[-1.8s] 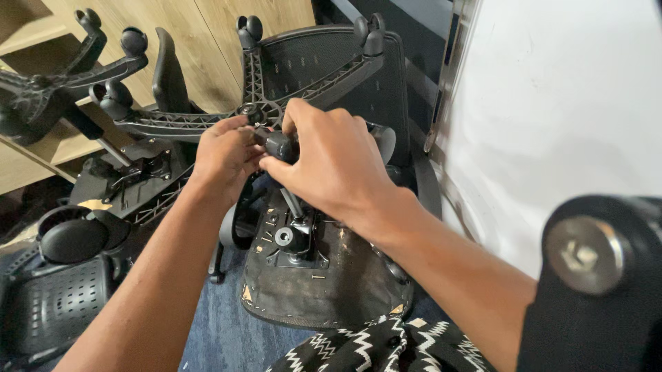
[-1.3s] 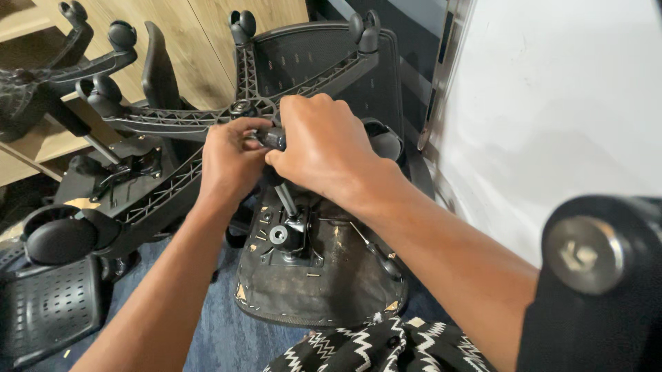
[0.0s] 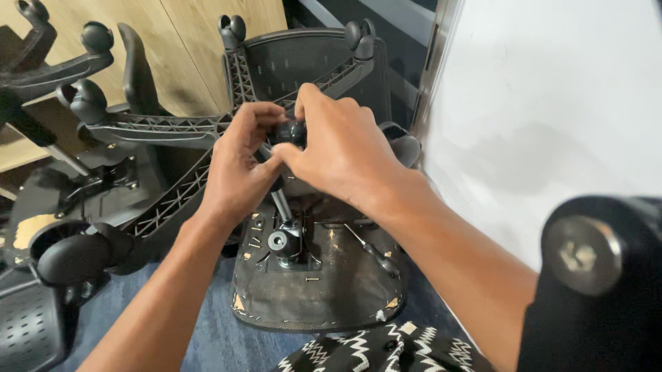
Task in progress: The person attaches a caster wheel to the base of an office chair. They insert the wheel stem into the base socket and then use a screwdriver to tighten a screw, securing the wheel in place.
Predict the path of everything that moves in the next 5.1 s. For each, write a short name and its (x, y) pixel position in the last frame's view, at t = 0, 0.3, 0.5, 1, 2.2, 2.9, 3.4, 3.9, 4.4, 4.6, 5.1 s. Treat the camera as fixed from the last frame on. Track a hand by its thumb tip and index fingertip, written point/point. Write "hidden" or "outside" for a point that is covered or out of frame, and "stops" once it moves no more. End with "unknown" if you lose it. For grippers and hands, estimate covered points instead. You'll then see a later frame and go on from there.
black-handled screwdriver: (291, 132) (290, 127) (290, 120) (277, 125) (298, 122) (274, 135) (277, 134) (274, 126) (273, 127) (260, 129) (257, 123)
left hand: (289, 150)/(280, 113) (297, 150)/(281, 114) (291, 150)/(286, 111) (313, 177)/(220, 70) (292, 149)/(282, 111) (290, 145)/(261, 108) (290, 157)/(265, 111) (275, 144)/(259, 105) (275, 145)/(267, 117) (267, 147)/(260, 119) (265, 150)/(248, 122)
right hand: (278, 148)/(306, 117) (270, 136)/(308, 153) (263, 137)/(306, 111) (260, 118)/(301, 146) (277, 122)/(317, 122) (267, 134)/(314, 151) (268, 142)/(299, 133) (264, 139)/(292, 116) (267, 145)/(289, 113) (244, 130)/(290, 142) (241, 139)/(278, 121)

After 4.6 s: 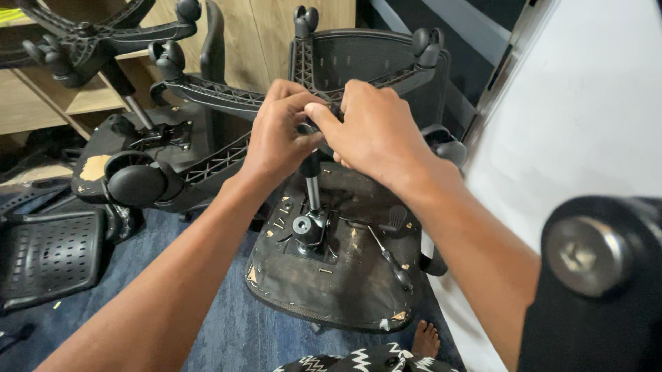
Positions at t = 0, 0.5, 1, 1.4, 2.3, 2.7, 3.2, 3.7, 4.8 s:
black-handled screwdriver: (323, 116) (322, 109) (323, 104) (316, 99) (313, 97) (314, 89) (313, 94) (313, 91) (315, 83)
left hand: (323, 134)/(324, 106) (321, 137)/(312, 107) (329, 126)/(318, 97) (323, 120)/(310, 89) (323, 120)/(318, 89) (313, 114)/(311, 87) (310, 118)/(309, 90) (314, 116)/(304, 84) (306, 110)/(302, 78)
right hand: (312, 113)/(350, 132) (308, 120)/(344, 111) (313, 119)/(327, 96) (305, 118)/(313, 87) (294, 112)/(330, 93) (308, 107)/(309, 84) (311, 113)/(297, 83) (314, 114)/(304, 84) (307, 94)/(293, 75)

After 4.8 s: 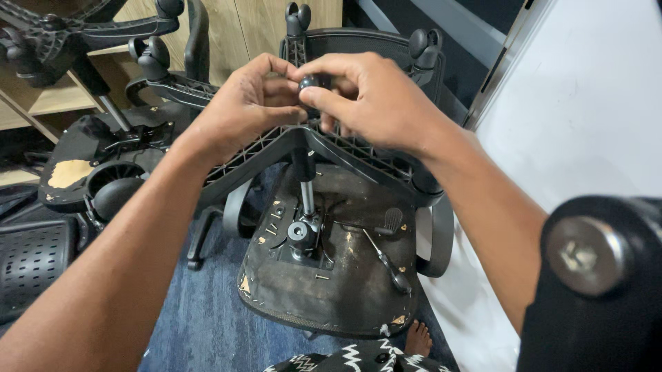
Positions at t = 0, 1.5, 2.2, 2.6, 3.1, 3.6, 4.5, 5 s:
black-handled screwdriver: (310, 86) (315, 89) (304, 78) (304, 73) (302, 75) (317, 80) (314, 85) (291, 60)
left hand: (300, 114)/(297, 81) (313, 119)/(320, 100) (316, 112)/(301, 83) (307, 105)/(291, 77) (313, 106)/(299, 79) (316, 114)/(315, 93) (319, 113)/(308, 90) (308, 97)/(297, 79)
right hand: (304, 98)/(288, 78) (306, 106)/(300, 77) (299, 97)/(306, 68) (302, 91)/(292, 54) (303, 95)/(290, 59) (307, 100)/(288, 70) (293, 107)/(313, 73) (280, 76)/(296, 50)

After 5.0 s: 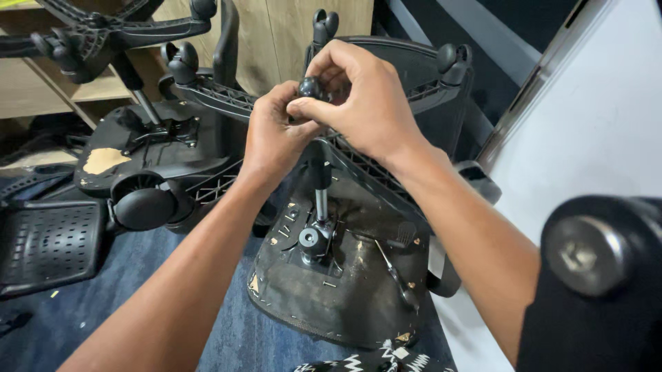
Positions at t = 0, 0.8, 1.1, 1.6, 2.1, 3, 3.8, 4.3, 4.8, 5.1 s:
black-handled screwdriver: (310, 89) (324, 87) (328, 90) (337, 131) (326, 119) (326, 121) (324, 104) (322, 107) (319, 102) (332, 110)
left hand: (326, 121)/(317, 103) (320, 122)/(313, 96) (337, 124)/(324, 100) (333, 148)/(322, 123) (332, 141)/(318, 116) (324, 138)/(311, 105) (326, 132)/(314, 108) (332, 134)/(317, 103) (328, 131)/(313, 103) (330, 130)/(307, 98)
right hand: (297, 110)/(314, 83) (320, 107)/(313, 64) (319, 105)/(329, 82) (332, 144)/(308, 120) (332, 140)/(318, 101) (314, 143)/(300, 92) (311, 126)/(334, 100) (311, 128)/(328, 97) (311, 122)/(332, 91) (332, 128)/(306, 99)

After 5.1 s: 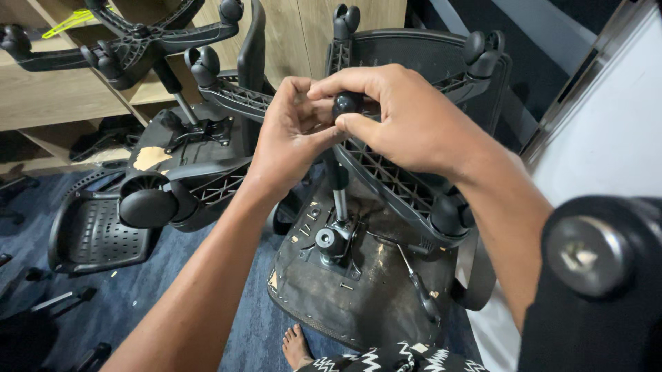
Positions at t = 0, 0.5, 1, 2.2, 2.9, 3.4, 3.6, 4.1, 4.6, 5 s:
left hand: (345, 126)/(321, 94) (345, 127)/(320, 91) (348, 130)/(330, 99) (348, 130)/(336, 94) (346, 135)/(336, 109) (344, 132)/(333, 105) (349, 128)/(332, 90) (344, 132)/(332, 101) (345, 128)/(329, 102) (348, 132)/(334, 94)
right hand: (344, 126)/(318, 96) (333, 137)/(321, 92) (342, 133)/(314, 90) (340, 128)/(331, 89) (330, 135)/(367, 109) (327, 120)/(360, 97) (331, 132)/(317, 80) (335, 124)/(360, 86) (326, 131)/(336, 96) (348, 112)/(326, 82)

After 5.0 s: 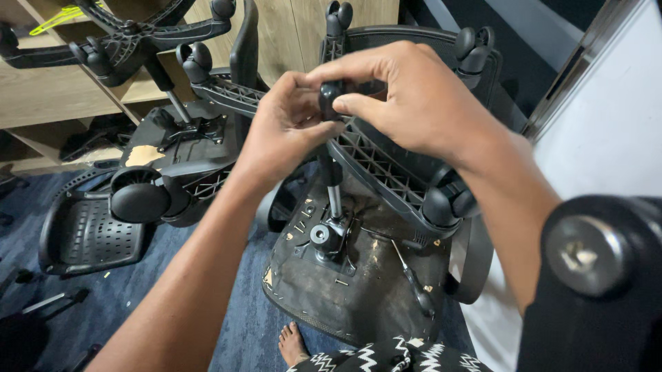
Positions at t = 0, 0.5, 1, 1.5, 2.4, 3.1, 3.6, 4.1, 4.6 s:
black-handled screwdriver: (331, 98) (346, 92) (346, 99) (333, 102) (352, 104) (347, 102) (347, 96) (358, 101) (367, 97)
left hand: (341, 128)/(326, 90) (347, 122)/(331, 82) (345, 127)/(333, 93) (336, 127)/(320, 94) (350, 130)/(337, 98) (343, 127)/(329, 90) (339, 122)/(339, 83) (348, 124)/(343, 98) (355, 121)/(347, 92)
right hand: (339, 106)/(316, 77) (343, 109)/(334, 78) (338, 117)/(321, 74) (346, 122)/(314, 78) (333, 121)/(340, 92) (355, 122)/(333, 87) (352, 128)/(343, 78) (341, 139)/(367, 84) (348, 123)/(369, 77)

